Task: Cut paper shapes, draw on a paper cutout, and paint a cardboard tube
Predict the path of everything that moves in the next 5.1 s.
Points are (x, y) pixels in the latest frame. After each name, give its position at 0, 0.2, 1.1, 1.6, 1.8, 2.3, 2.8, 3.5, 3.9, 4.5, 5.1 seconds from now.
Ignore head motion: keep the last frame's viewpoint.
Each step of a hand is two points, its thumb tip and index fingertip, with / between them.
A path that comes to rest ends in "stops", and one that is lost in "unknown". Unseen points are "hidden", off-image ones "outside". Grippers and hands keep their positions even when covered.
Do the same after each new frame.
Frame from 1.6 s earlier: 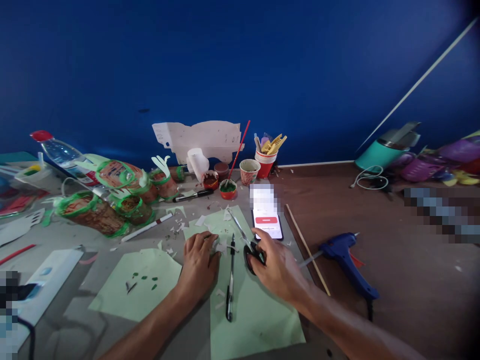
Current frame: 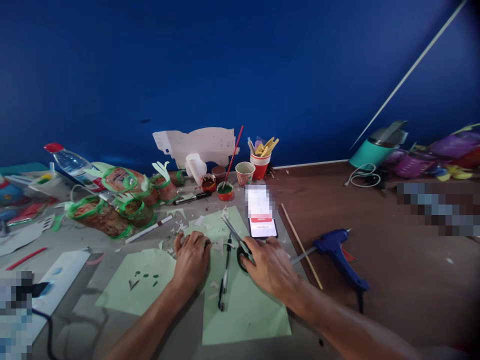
black-handled scissors: (240, 243) (240, 242) (246, 239) (242, 232) stops
black and clear pen: (225, 272) (225, 272) (225, 272) (225, 272) (229, 273) (227, 272) (263, 244) (243, 260) (247, 258) (249, 252) (251, 241)
small white paper cutout: (215, 245) (213, 242) (214, 244) (218, 245) (217, 245) (215, 242) (229, 267) (230, 262) (232, 257) stops
left hand: (206, 243)/(211, 245) (204, 240)/(209, 240) (201, 243)/(210, 240) (209, 246)/(217, 239) (214, 248)/(224, 245) (210, 246)/(218, 240) (222, 260)/(230, 255) (220, 261)/(227, 258) (236, 280)/(243, 278) (239, 286)/(241, 279) (236, 285)/(240, 280)
right hand: (245, 256)/(244, 247) (244, 255)/(245, 245) (251, 254)/(242, 251) (234, 273)/(230, 272) (232, 272)/(232, 274) (239, 263)/(232, 263) (255, 244)/(249, 238) (239, 262)/(229, 259) (241, 257)/(235, 253) (243, 252)/(234, 242) (242, 248)/(241, 250)

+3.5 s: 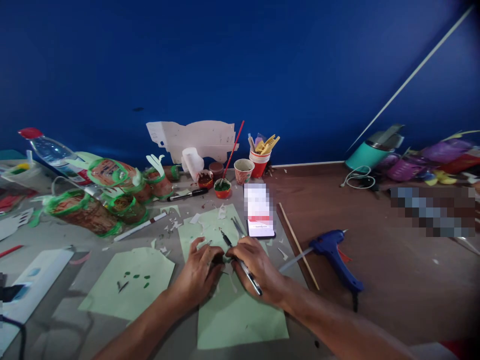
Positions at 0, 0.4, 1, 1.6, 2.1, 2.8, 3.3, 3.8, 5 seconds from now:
black and clear pen: (241, 263) (245, 260) (250, 256) (252, 243) (255, 245) (251, 247) stops
left hand: (216, 262)/(223, 259) (232, 281)/(239, 280) (235, 288)/(237, 280) stops
right hand: (236, 263)/(226, 260) (238, 257)/(232, 253) (241, 254)/(231, 242) (239, 248)/(238, 251) (240, 250)/(238, 253) (238, 254)/(235, 256) stops

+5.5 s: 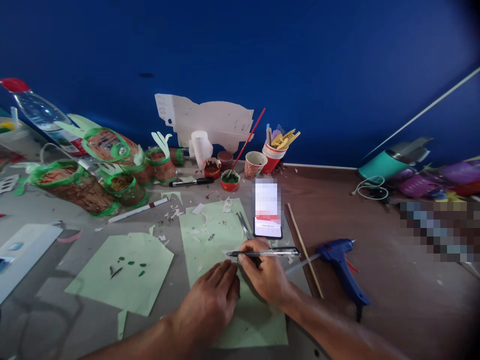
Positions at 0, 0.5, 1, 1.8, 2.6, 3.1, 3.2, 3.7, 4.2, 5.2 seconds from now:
black and clear pen: (263, 253) (262, 252) (261, 252) (268, 244) (270, 240) (273, 245) (274, 246) (262, 273) (283, 251) (268, 255)
right hand: (243, 255)/(241, 255) (243, 255)/(241, 256) (243, 254)/(240, 254) (250, 249)/(249, 254) (253, 245)/(252, 249) (252, 247)/(251, 251) (251, 248)/(248, 249) (246, 251)/(237, 239) (254, 241)/(248, 244) (243, 250)/(238, 258)

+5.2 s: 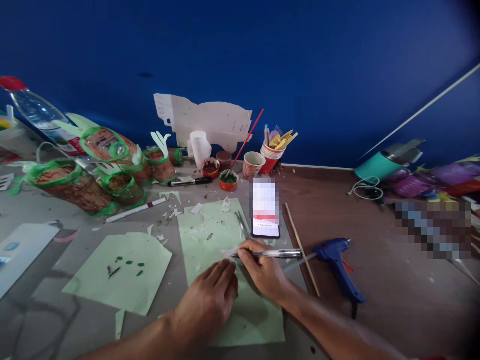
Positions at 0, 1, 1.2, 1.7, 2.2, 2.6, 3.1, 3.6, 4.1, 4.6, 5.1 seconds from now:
black and clear pen: (266, 254) (276, 248) (270, 254) (265, 255) (270, 250) (271, 247) (278, 251) (253, 268) (260, 255) (260, 259) (241, 264)
small white paper cutout: (229, 254) (230, 254) (230, 254) (229, 254) (231, 254) (231, 254) (231, 253) (231, 254) (231, 254) (223, 246) (202, 232)
left hand: (234, 285)/(238, 278) (233, 285)/(238, 279) (234, 284)/(239, 278) (234, 286)/(238, 279) (234, 286)/(238, 279) (234, 286)/(238, 279) (233, 286)/(238, 279) (233, 283)/(236, 281) (221, 262)/(227, 254) (222, 247)/(216, 255) (204, 231)/(198, 233)
right hand: (241, 249)/(237, 258) (249, 244)/(246, 254) (244, 248)/(240, 258) (241, 250)/(237, 258) (246, 246)/(242, 256) (248, 244)/(245, 253) (251, 243)/(246, 248) (241, 254)/(229, 243) (247, 249)/(238, 234) (244, 253)/(239, 233) (246, 254)/(232, 228)

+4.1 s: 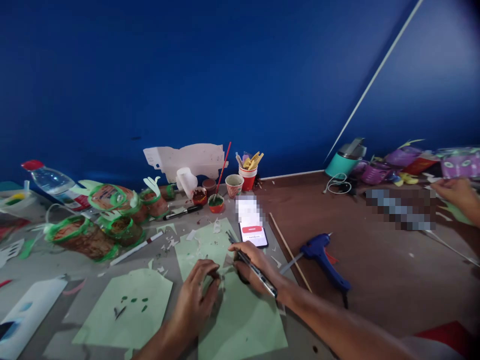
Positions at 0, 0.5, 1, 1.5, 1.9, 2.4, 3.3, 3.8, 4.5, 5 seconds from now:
black-handled scissors: (234, 238) (234, 238) (234, 238) (241, 256) (237, 256) (230, 251) (229, 269) (226, 278) stops
black and clear pen: (252, 266) (251, 269) (236, 278) (226, 284) stops
small white paper cutout: (223, 269) (216, 263) (195, 254) (203, 256) (200, 254) (203, 252) (203, 255) (207, 258) stops
left hand: (216, 278)/(220, 270) (214, 264)/(211, 273) (196, 252)/(193, 256) (202, 255)/(198, 260) (200, 256)/(198, 260) (202, 255)/(201, 259) (201, 260)/(200, 271) (205, 262)/(201, 278) stops
right hand: (238, 262)/(229, 250) (234, 266)/(227, 248) (238, 267)/(221, 245) (243, 266)/(244, 256) (242, 264)/(241, 250) (238, 264)/(228, 254) (227, 284)/(218, 267) (225, 297)/(221, 288) (218, 300)/(220, 289) (223, 300)/(220, 290)

